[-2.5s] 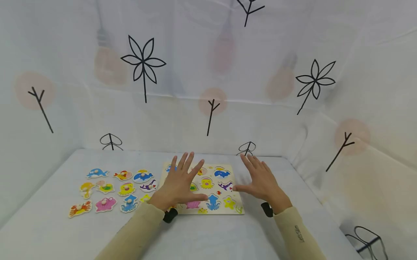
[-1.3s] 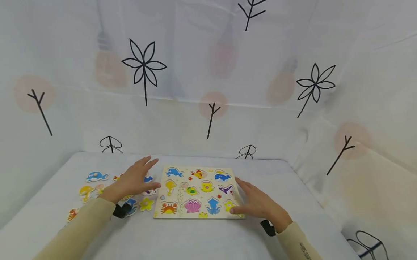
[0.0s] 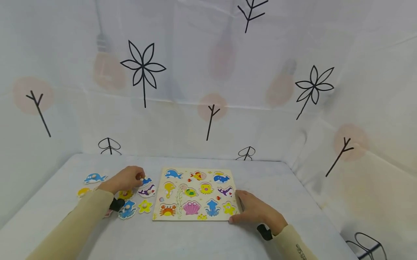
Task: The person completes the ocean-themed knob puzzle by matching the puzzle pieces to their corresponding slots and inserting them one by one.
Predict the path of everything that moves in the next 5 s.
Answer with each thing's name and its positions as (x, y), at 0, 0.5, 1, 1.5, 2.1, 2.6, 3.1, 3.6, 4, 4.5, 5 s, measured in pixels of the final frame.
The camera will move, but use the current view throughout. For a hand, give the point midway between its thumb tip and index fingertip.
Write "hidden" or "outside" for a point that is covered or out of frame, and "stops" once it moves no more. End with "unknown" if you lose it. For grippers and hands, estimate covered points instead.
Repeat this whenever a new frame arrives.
dark blue whale puzzle piece: (143, 180) (144, 181) (143, 180) (145, 179) (162, 178) (187, 179) (208, 181) (214, 182) (215, 182) (217, 182) (221, 179)
left hand: (149, 183) (149, 183) (149, 182) (150, 180) (166, 178) (191, 180) (212, 182) (219, 183) (220, 183) (222, 183) (226, 181)

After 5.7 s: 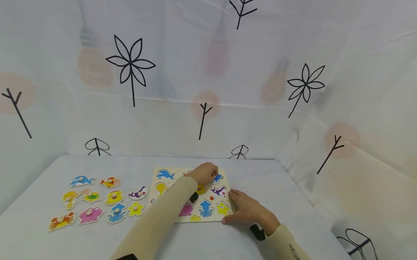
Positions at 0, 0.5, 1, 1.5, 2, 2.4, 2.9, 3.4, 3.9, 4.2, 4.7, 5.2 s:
left hand: (221, 178) (223, 178) (222, 177) (222, 177) (214, 176) (185, 180) (150, 185) (129, 181) (120, 181) (118, 183) stops

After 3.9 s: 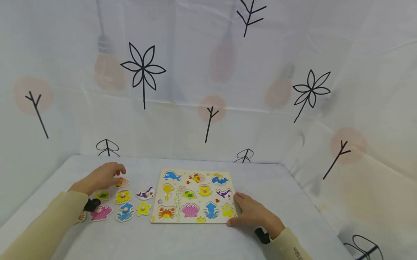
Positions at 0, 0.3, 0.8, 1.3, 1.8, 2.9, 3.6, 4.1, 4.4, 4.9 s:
red and yellow fish puzzle piece: (121, 182) (121, 182) (121, 182) (121, 182) (130, 180) (175, 180) (197, 178) stops
left hand: (129, 180) (127, 183) (126, 184) (126, 184) (135, 182) (180, 181) (199, 181) (204, 179) stops

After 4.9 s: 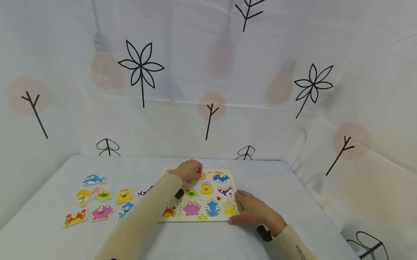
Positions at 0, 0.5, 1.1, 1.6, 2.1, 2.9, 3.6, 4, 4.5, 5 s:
left hand: (205, 177) (206, 177) (206, 177) (199, 177) (181, 182) (141, 184) (110, 184) (102, 182) (98, 183) (99, 181)

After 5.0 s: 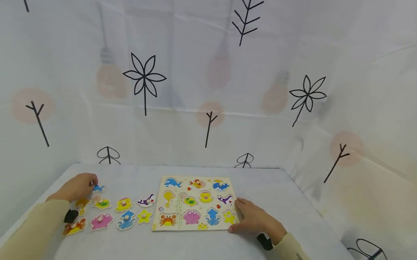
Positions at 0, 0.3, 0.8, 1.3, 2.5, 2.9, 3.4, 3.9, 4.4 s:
light blue dolphin puzzle piece: (94, 188) (95, 188) (98, 184) (131, 183) (173, 182) stops
left hand: (99, 189) (98, 189) (103, 185) (136, 183) (177, 180) stops

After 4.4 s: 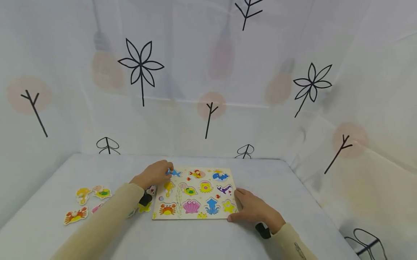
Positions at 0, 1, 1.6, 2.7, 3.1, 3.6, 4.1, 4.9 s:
purple whale puzzle piece: (151, 190) (151, 190) (148, 190) (149, 190) (149, 190) (154, 190) (170, 192) (200, 194)
left hand: (177, 175) (157, 187) (156, 192) (155, 194) (155, 193) (161, 193) (175, 196) (206, 198)

